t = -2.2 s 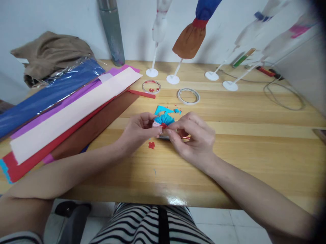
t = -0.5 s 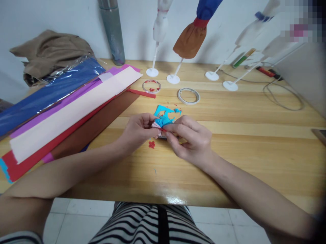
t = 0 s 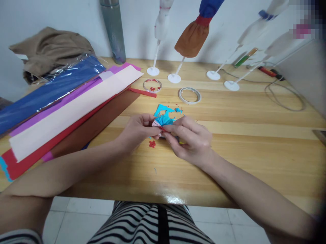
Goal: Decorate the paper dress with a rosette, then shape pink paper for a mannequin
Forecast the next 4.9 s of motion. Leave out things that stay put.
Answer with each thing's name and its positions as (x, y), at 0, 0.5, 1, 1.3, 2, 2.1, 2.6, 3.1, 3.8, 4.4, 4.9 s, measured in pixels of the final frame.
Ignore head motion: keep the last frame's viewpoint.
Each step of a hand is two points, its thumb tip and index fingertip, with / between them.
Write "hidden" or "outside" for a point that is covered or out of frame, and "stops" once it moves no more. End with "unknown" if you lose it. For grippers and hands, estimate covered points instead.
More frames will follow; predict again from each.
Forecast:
right hand: (165, 130)/(162, 132) (167, 129)/(164, 133) (166, 129)/(163, 132) (166, 127)/(165, 130) (167, 128)/(167, 133) (165, 128)/(167, 133) (162, 129)/(166, 131) (159, 130)/(166, 132) (167, 129)/(171, 111) (160, 132)/(164, 124) (160, 134)/(164, 126)

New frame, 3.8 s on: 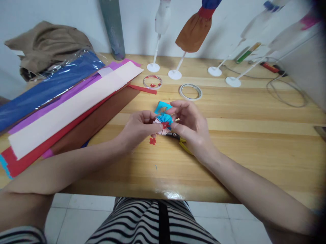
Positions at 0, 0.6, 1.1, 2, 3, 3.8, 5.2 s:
blue and pink pleated paper rosette: (164, 124) (165, 125) (164, 127) (164, 130) stops
left hand: (165, 128)/(162, 127) (166, 129)/(163, 128) (165, 130)/(163, 129) (162, 134)/(161, 132) (163, 132)/(161, 132) stops
right hand: (168, 125)/(172, 107) (161, 129)/(165, 120) (160, 131)/(164, 122) (159, 129)/(165, 125) (158, 133)/(163, 125) (160, 130)/(166, 126) (164, 130)/(165, 123)

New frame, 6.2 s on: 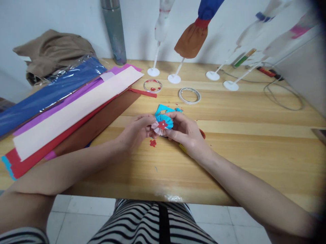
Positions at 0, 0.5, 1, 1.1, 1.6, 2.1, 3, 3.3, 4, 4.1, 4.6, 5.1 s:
left hand: (159, 120)/(154, 127) (155, 113)/(159, 121) (158, 112)/(156, 121) (157, 111)/(156, 121) (163, 117)/(156, 125) (163, 117)/(158, 124) (164, 119)/(158, 126) (165, 120)/(158, 128) (166, 122)/(159, 127) (166, 123)/(158, 128) (163, 120)/(156, 122) (167, 124)/(157, 122)
right hand: (161, 133)/(163, 122) (162, 127)/(169, 129) (164, 131)/(173, 134) (164, 131)/(174, 134) (167, 125)/(171, 122) (170, 125)/(166, 131) (170, 127)/(167, 133) (171, 128)/(169, 137) (170, 133)/(161, 128) (171, 134)/(161, 129) (165, 125)/(167, 114) (162, 128)/(164, 116)

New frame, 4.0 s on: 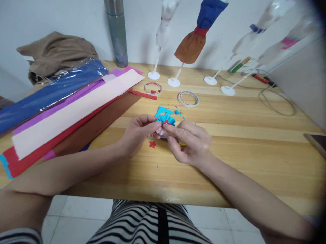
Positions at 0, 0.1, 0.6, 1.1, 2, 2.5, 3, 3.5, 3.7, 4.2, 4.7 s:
blue and pink pleated paper rosette: (165, 125) (165, 125) (164, 123) (164, 125) (163, 127) (162, 129) (158, 119) (156, 116) (158, 118) (163, 125) (164, 131)
left hand: (166, 123)/(159, 128) (166, 124)/(159, 129) (163, 122)/(156, 123) (167, 126)/(157, 123) (170, 124)/(161, 130) (167, 135)/(163, 132) (162, 126)/(155, 122) (160, 121)/(154, 120) (161, 124)/(156, 122) (163, 131)/(162, 129) (165, 135)/(162, 132)
right hand: (170, 134)/(161, 129) (170, 135)/(161, 130) (165, 126)/(166, 116) (162, 129)/(164, 118) (164, 128)/(164, 120) (163, 131)/(164, 121) (170, 124)/(169, 122) (156, 147)/(152, 147) (157, 144)/(153, 146) (163, 130)/(167, 129) (158, 136)/(167, 132)

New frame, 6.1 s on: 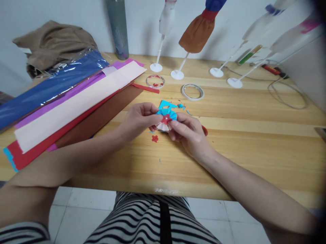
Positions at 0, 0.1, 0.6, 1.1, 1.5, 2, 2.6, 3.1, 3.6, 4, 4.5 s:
blue and pink pleated paper rosette: (166, 119) (164, 112) (161, 111) (161, 118) (164, 124) stops
small red paper flower: (155, 139) (155, 139) (154, 140) (168, 138) (182, 126) (177, 121) (172, 122) (169, 121) (167, 121) stops
left hand: (164, 119)/(159, 119) (161, 112)/(156, 113) (159, 108)/(154, 110) (159, 118)/(157, 118) (165, 125)/(164, 124) (166, 123)/(163, 121) stops
right hand: (166, 121)/(170, 128) (171, 116)/(169, 127) (157, 139)/(154, 142) (166, 132)/(170, 139) (183, 124)/(181, 127) (176, 123)/(176, 123) (168, 120)/(171, 123) (166, 127)/(174, 121) (169, 123)/(168, 122) (171, 124)/(175, 130) (169, 125)/(173, 129)

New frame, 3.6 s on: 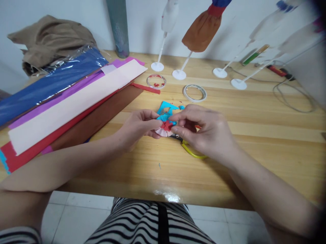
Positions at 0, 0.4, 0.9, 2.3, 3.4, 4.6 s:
left hand: (165, 124)/(163, 124) (166, 125)/(161, 124) (167, 126)/(163, 125) (169, 130)/(166, 126) (162, 122)/(159, 121) (165, 126)/(162, 126)
right hand: (170, 126)/(169, 126) (172, 127)/(176, 135) (170, 129)/(174, 133) (166, 127)/(173, 130) (165, 130)/(171, 135) (165, 125)/(172, 121)

